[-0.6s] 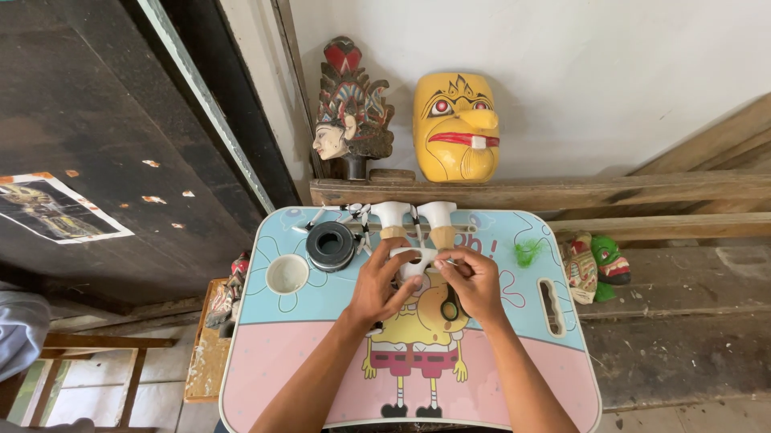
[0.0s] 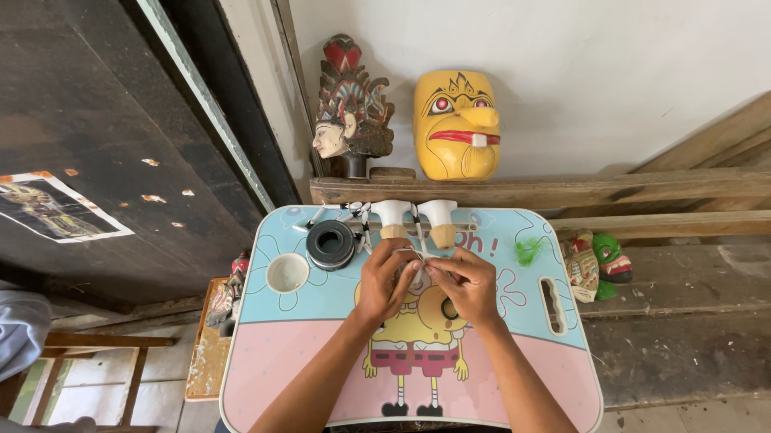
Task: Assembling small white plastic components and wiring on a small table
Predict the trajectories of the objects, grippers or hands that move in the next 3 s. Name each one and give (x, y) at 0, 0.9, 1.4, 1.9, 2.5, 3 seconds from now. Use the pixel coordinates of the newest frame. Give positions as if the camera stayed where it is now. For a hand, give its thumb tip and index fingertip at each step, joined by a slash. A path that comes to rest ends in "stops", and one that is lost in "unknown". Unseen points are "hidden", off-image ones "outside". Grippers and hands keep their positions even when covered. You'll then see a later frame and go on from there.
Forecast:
left hand: (416, 261)/(419, 261) (415, 251)/(419, 253) (390, 241)/(398, 242) (406, 251)/(411, 255) (419, 253)/(420, 255) (411, 244)/(414, 243)
right hand: (429, 267)/(427, 261) (428, 268)/(425, 259) (450, 252)/(448, 264) (454, 262)/(452, 261) (421, 260)/(417, 256) (414, 250)/(410, 248)

